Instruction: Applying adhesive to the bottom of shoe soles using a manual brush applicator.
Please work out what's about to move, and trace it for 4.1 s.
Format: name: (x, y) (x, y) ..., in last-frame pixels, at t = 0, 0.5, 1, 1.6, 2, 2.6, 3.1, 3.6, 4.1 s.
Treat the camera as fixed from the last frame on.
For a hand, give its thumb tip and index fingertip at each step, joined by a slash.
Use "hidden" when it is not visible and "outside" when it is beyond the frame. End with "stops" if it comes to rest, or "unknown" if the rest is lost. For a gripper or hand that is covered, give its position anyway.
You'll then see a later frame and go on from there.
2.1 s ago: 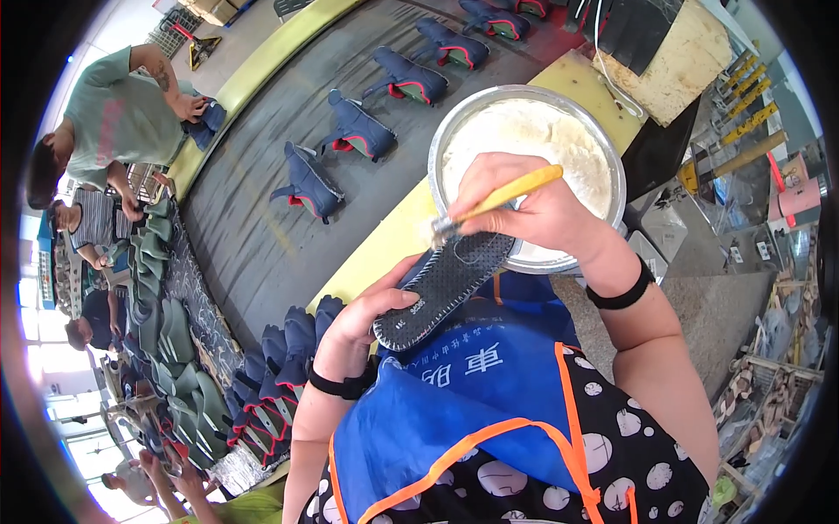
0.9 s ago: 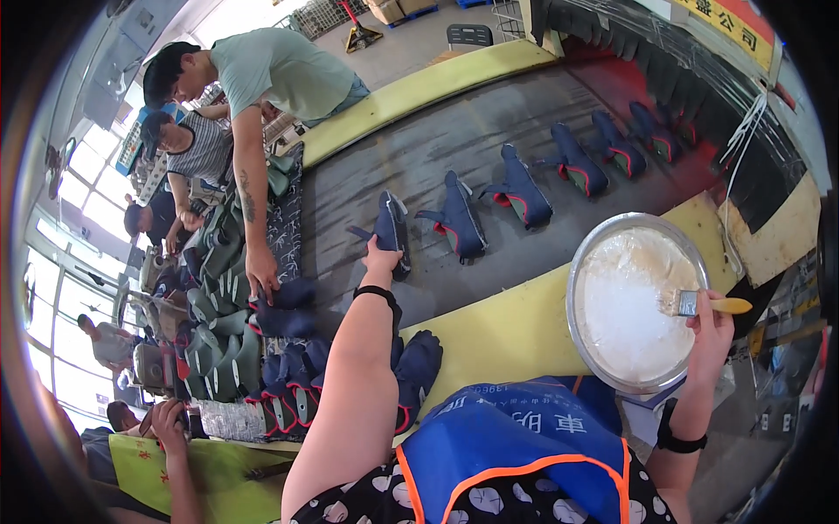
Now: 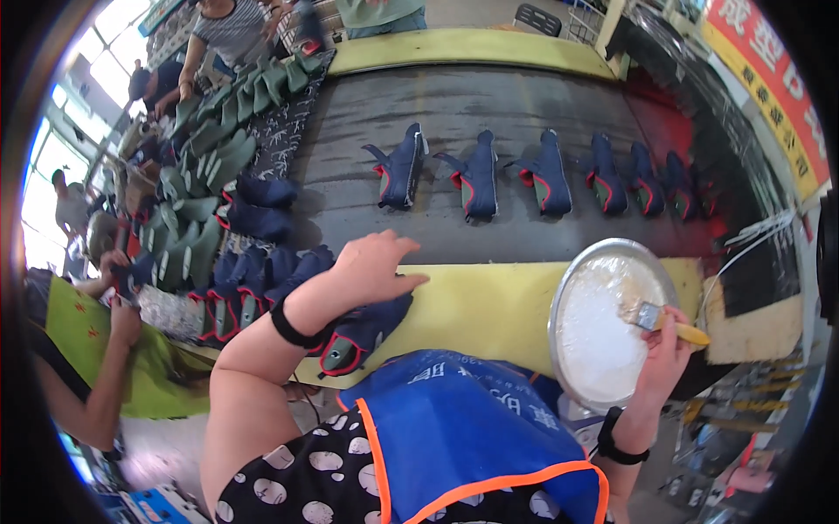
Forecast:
yellow-handled glue brush: (662, 322) (539, 73) (469, 98) (436, 113) (448, 114) (484, 125) (735, 362) (723, 397) (700, 387)
navy shoe with red trim: (364, 331) (364, 331) (364, 331) (364, 331) (364, 331) (364, 331) (364, 331) (409, 321) (490, 318)
left hand: (416, 281)/(410, 247) (408, 331)/(407, 288) (498, 344)/(531, 261) (471, 300)/(505, 282) (462, 275)/(491, 257) (481, 298)/(513, 278) (404, 323)/(414, 294) (391, 338)/(354, 312) (473, 340)/(470, 304)
right hand: (672, 317)/(668, 308) (538, 42)/(543, 65) (419, 4)/(419, 16) (424, 112)/(438, 111) (440, 114)/(452, 113) (478, 123)/(489, 123) (749, 365)/(744, 348) (732, 408)/(727, 397) (709, 388)/(703, 383)

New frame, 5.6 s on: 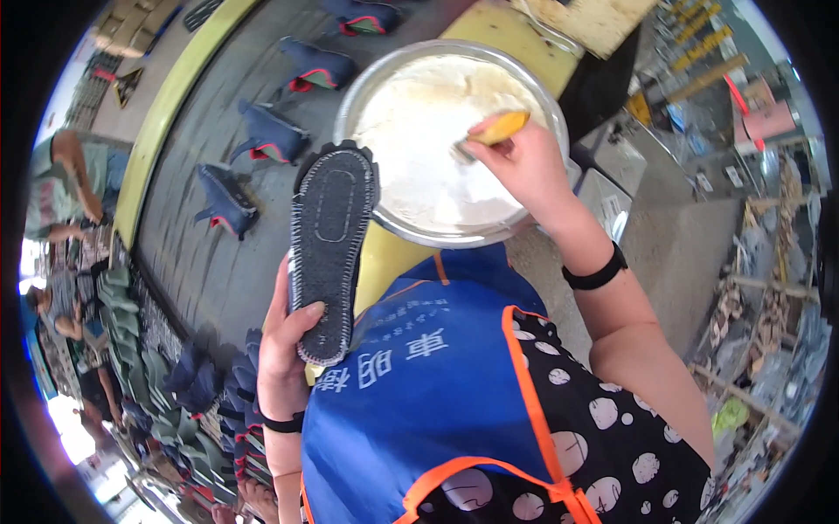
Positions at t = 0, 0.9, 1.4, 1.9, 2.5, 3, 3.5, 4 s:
yellow-handled glue brush: (490, 135) (459, 233) (460, 196) (463, 157) (435, 220) (458, 139) (407, 226) (512, 98)
navy shoe with red trim: (330, 252) (384, 258) (383, 271) (378, 261) (363, 236) (379, 256) (363, 284) (257, 255)
left hand: (317, 310)/(313, 245) (367, 297)/(369, 228) (349, 304)/(378, 251) (351, 321)/(352, 240) (358, 293)/(331, 220) (361, 321)/(342, 234) (335, 318)/(358, 251) (251, 279)/(272, 254)
right hand: (470, 150)/(477, 141) (452, 237)/(432, 231) (437, 199)/(432, 184) (436, 158)/(452, 158) (406, 208)/(426, 214) (426, 139)/(442, 139) (382, 250)/(372, 232) (493, 103)/(493, 88)

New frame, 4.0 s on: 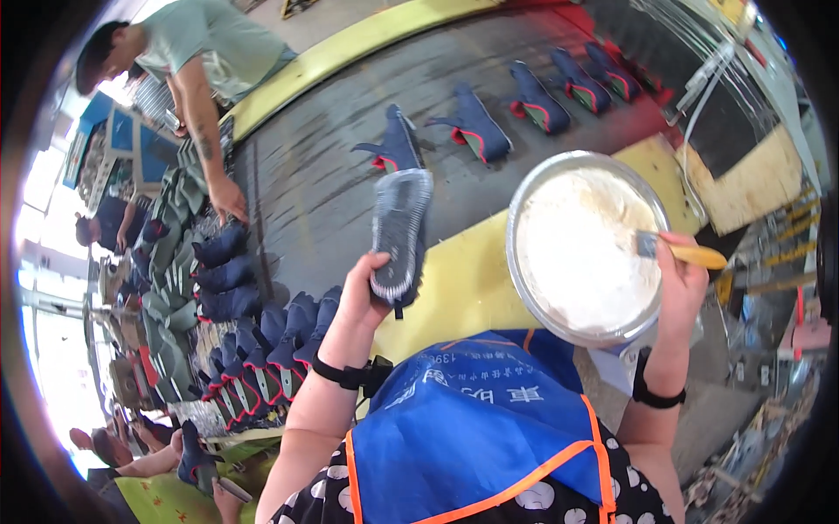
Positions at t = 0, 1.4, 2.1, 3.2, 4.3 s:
yellow-handled glue brush: (669, 249) (658, 233) (664, 259) (661, 225) (648, 251)
navy shoe with red trim: (399, 238) (370, 157) stops
navy shoe with red trim: (325, 321) (328, 332) (406, 303) (393, 297) (538, 289)
left hand: (382, 254)/(407, 245) (337, 352)/(300, 345) (415, 320)/(362, 284) (412, 328)/(369, 289) (513, 316)/(514, 271)
right hand: (656, 245)/(661, 235) (656, 226)/(652, 217) (659, 253)/(657, 239) (662, 224)/(652, 209) (635, 250)/(641, 241)

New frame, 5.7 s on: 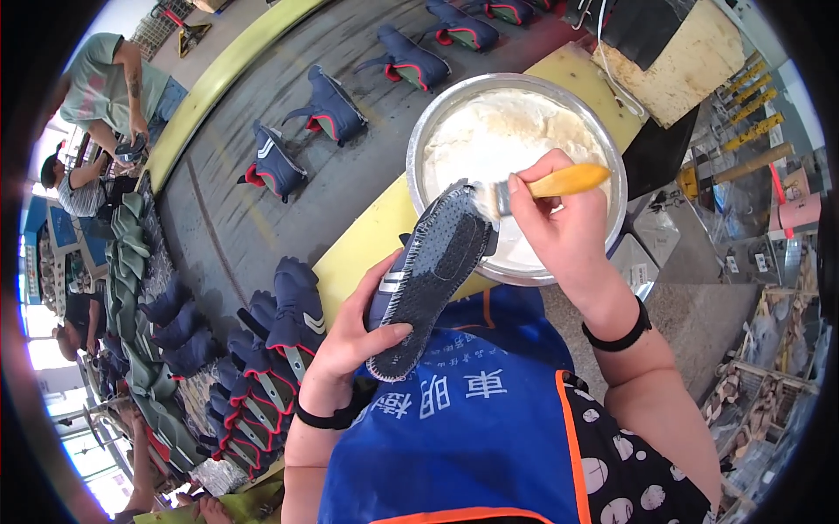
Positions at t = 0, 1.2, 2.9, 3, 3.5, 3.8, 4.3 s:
yellow-handled glue brush: (537, 189) (588, 170) (565, 181) (557, 187) (577, 173) (570, 181) (461, 215)
navy shoe with red trim: (430, 278) (378, 264) (243, 200) stops
navy shoe with red trim: (298, 314) (298, 314) (400, 302) (372, 307) (354, 282) (402, 266) (391, 270)
left hand: (408, 331)/(402, 257) (346, 288)/(378, 259) (395, 332)/(379, 297) (356, 312)/(326, 274) (356, 330)/(335, 287) (371, 311)/(365, 263) (363, 311)/(365, 263)
right hand: (510, 185)/(526, 193) (561, 162)/(569, 150) (547, 183)/(555, 174) (541, 188)/(551, 182) (546, 175)/(554, 166) (552, 180)/(556, 170) (455, 223)/(447, 212)

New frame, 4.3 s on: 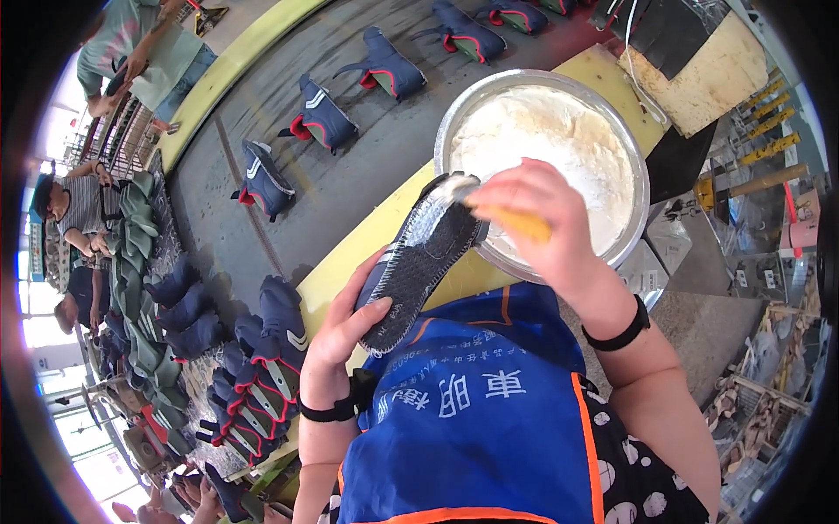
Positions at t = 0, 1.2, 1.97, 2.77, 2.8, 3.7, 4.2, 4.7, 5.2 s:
yellow-handled glue brush: (496, 210) (494, 160) (484, 149) (608, 155) (613, 155) (639, 164) (571, 187) (561, 178) (597, 174)
navy shoe with red trim: (419, 262) (406, 274) (397, 265) (250, 253) (242, 247) (292, 147) stops
navy shoe with red trim: (283, 330) (283, 330) (283, 330) (283, 330) (283, 330) (283, 330) (362, 312) (342, 284) (421, 261)
left hand: (385, 303)/(388, 253) (377, 304)/(385, 259) (351, 273)/(375, 266) (249, 261)/(279, 252) (242, 249)/(266, 243) (259, 302)/(243, 328) (383, 342)/(352, 308) (362, 336)/(315, 288) (391, 307)/(384, 245)
right hand: (488, 218)/(482, 205) (475, 172)/(495, 172) (472, 161)/(479, 150) (605, 134)/(600, 131) (615, 136)/(608, 133) (648, 153)/(632, 148) (585, 174)/(582, 166) (556, 176)/(566, 170) (582, 176)/(589, 166)

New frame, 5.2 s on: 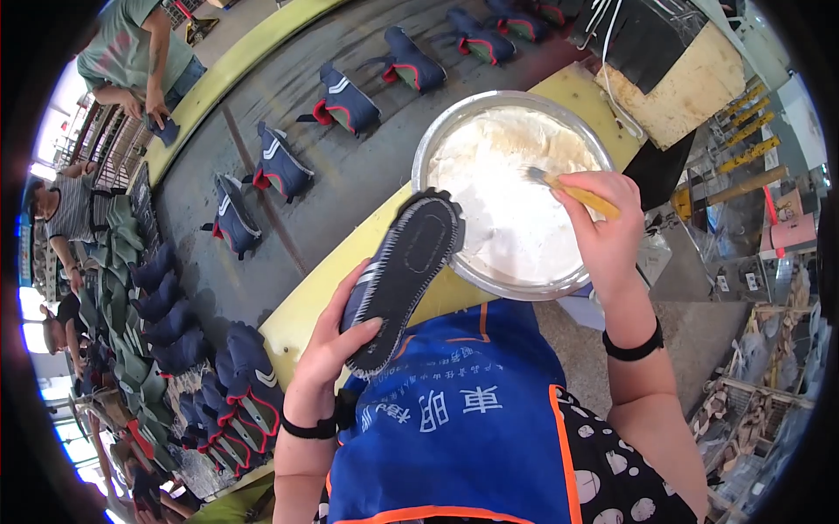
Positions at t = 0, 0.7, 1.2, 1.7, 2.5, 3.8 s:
yellow-handled glue brush: (572, 191) (480, 200) (474, 275) (463, 184) (418, 186) (588, 138)
navy shoe with red trim: (402, 279) (395, 285) (392, 302) (381, 299) (372, 289) hidden
left hand: (374, 323)/(366, 263) (368, 323)/(371, 267) (382, 335)/(374, 278) (369, 327)/(370, 274) (341, 302)/(366, 269) (166, 315)/(140, 324)
right hand: (557, 194)/(564, 184) (470, 205)/(478, 197) (458, 269)/(487, 275) (447, 190)/(471, 185) (416, 199)/(420, 182) (595, 131)/(595, 138)

